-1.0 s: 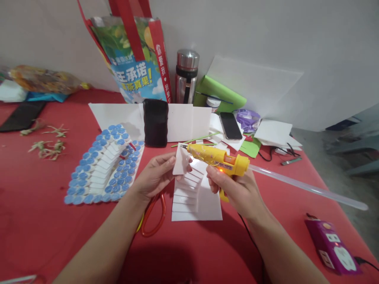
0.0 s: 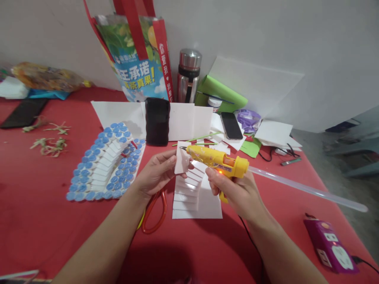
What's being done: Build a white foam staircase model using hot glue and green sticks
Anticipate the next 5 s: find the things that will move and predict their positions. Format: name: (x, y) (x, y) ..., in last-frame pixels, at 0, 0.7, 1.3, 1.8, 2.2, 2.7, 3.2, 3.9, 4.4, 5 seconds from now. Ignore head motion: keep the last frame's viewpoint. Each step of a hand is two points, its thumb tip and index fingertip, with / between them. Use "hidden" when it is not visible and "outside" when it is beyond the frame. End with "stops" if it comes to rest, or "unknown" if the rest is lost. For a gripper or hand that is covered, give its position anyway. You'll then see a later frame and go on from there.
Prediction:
yellow hot glue gun: (219, 161) (215, 166) (211, 172) (209, 175) (231, 165) (228, 165) (228, 164) (225, 167) (220, 172) (215, 177)
small white foam rectangle: (182, 159) (179, 154) (177, 152) (175, 150) (172, 150) (182, 161) (184, 165) (182, 162) (180, 159) (178, 156)
left hand: (179, 158)/(188, 152) (175, 156)/(183, 149) (175, 154)/(181, 146) (172, 151)/(178, 144) (169, 150)/(178, 144) (177, 163)/(186, 153) (179, 164)/(190, 157) (179, 163)/(188, 154) (177, 161)/(185, 150) (174, 158)/(183, 150)
right hand: (205, 169)/(217, 192) (204, 175)/(215, 196) (200, 182)/(208, 200) (198, 185)/(202, 200) (215, 177)/(207, 183) (214, 175)/(215, 192) (214, 173)/(216, 189) (211, 176)/(216, 192) (207, 181)/(223, 202) (203, 189)/(202, 201)

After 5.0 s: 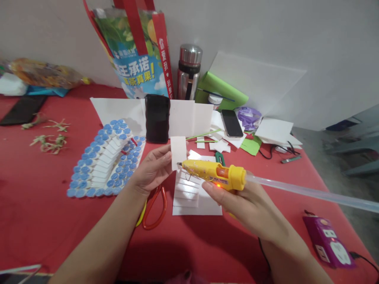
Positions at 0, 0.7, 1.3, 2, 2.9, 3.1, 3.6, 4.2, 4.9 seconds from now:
yellow hot glue gun: (216, 173) (230, 167) (225, 166) (222, 170) (217, 179) (215, 180) (236, 172) (247, 175) (245, 179)
small white foam rectangle: (178, 152) (174, 149) (184, 161) (181, 158) (178, 153) (177, 153) (174, 150) (189, 170) (191, 175)
left hand: (174, 154)/(183, 146) (170, 148)/(179, 142) (179, 162)/(188, 153) (178, 160)/(187, 150) (173, 155)/(184, 149) (172, 154)/(184, 145) (170, 149)/(181, 144) (184, 168)/(197, 167) (187, 173)/(200, 174)
right hand: (203, 185)/(203, 196) (213, 179)/(210, 193) (210, 175)/(221, 198) (207, 178)/(223, 203) (202, 188)/(207, 205) (202, 191)/(206, 205) (216, 181)/(216, 198) (230, 185)/(234, 210) (227, 186)/(242, 220)

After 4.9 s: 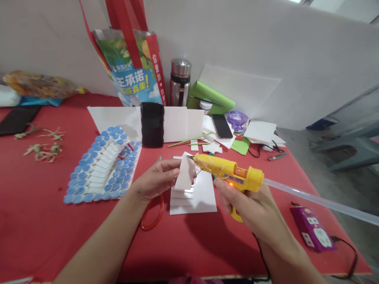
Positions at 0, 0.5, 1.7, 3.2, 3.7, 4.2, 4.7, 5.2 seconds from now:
yellow hot glue gun: (230, 172) (228, 176) (243, 189) (266, 172) stops
small white foam rectangle: (185, 173) (184, 172) (183, 160) (186, 155) (196, 156) (204, 158) (196, 157) (195, 156)
left hand: (180, 171)/(193, 171) (180, 171)/(193, 168) (182, 162)/(188, 151) (184, 160)/(189, 147) (197, 175)/(208, 171) (185, 157)/(193, 144) (183, 147)/(183, 156) (187, 146)/(186, 154)
right hand: (215, 178)/(230, 207) (214, 183)/(228, 212) (225, 196)/(219, 208) (257, 175)/(263, 185) (246, 206)/(246, 179) (213, 171)/(215, 163) (204, 165)/(206, 159) (202, 166)/(204, 159)

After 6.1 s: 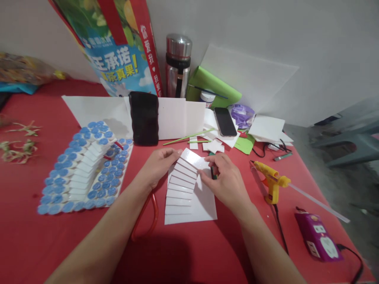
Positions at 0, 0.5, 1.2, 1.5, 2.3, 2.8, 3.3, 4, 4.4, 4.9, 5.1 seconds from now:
left hand: (187, 150)/(182, 159) (189, 151)/(182, 159) (187, 148)/(184, 157) (189, 153)/(183, 157) (186, 147)/(182, 156) (188, 151)/(181, 157) (189, 152)/(181, 156) (184, 143)/(184, 157) (189, 152)/(183, 157) stops
right hand: (202, 170)/(205, 162) (203, 171)/(205, 160) (202, 163)/(206, 170) stops

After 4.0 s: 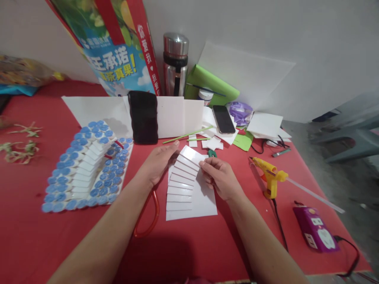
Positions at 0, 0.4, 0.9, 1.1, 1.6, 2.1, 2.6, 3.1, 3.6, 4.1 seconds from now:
left hand: (183, 141)/(183, 154) (188, 149)/(182, 154) (188, 149)/(180, 155) (188, 149)/(181, 154) (193, 156)/(186, 146) (194, 156)/(186, 146) (173, 139)/(173, 144) (175, 143)/(172, 142) (178, 147)/(174, 143) (180, 146)/(179, 147)
right hand: (199, 161)/(205, 168) (199, 162)/(205, 168) (199, 163)/(204, 168) (199, 162)/(205, 168) (199, 162)/(205, 168) (199, 161)/(205, 169) (231, 148)/(226, 154) (232, 150)/(230, 157) (210, 147)/(213, 146) (212, 145)/(218, 142)

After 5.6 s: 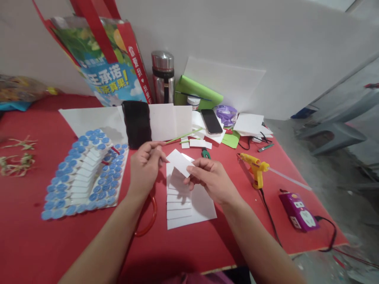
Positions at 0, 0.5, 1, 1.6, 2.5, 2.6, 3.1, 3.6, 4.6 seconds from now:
small white foam rectangle: (180, 163) (177, 163) (181, 158) (156, 144) (167, 155) stops
white foam staircase model: (189, 195) (189, 195) (189, 195) (189, 195) (189, 195) (189, 195) (194, 199) (190, 199) (191, 204)
green utility knife: (206, 155) (206, 155) (206, 155) (206, 155) (214, 164) (218, 165) (222, 171) stops
left hand: (161, 147)/(163, 144) (181, 157)/(176, 149) (160, 143)/(159, 141) (158, 142)/(159, 139) (170, 152)/(167, 153) stops
right hand: (186, 166)/(188, 173) (182, 168)/(184, 173) (188, 162)/(189, 169) (216, 183)/(211, 181) (215, 170)/(218, 168) (219, 171)/(222, 169) (200, 233)/(192, 228) (215, 206)/(215, 205) (205, 226)/(196, 216)

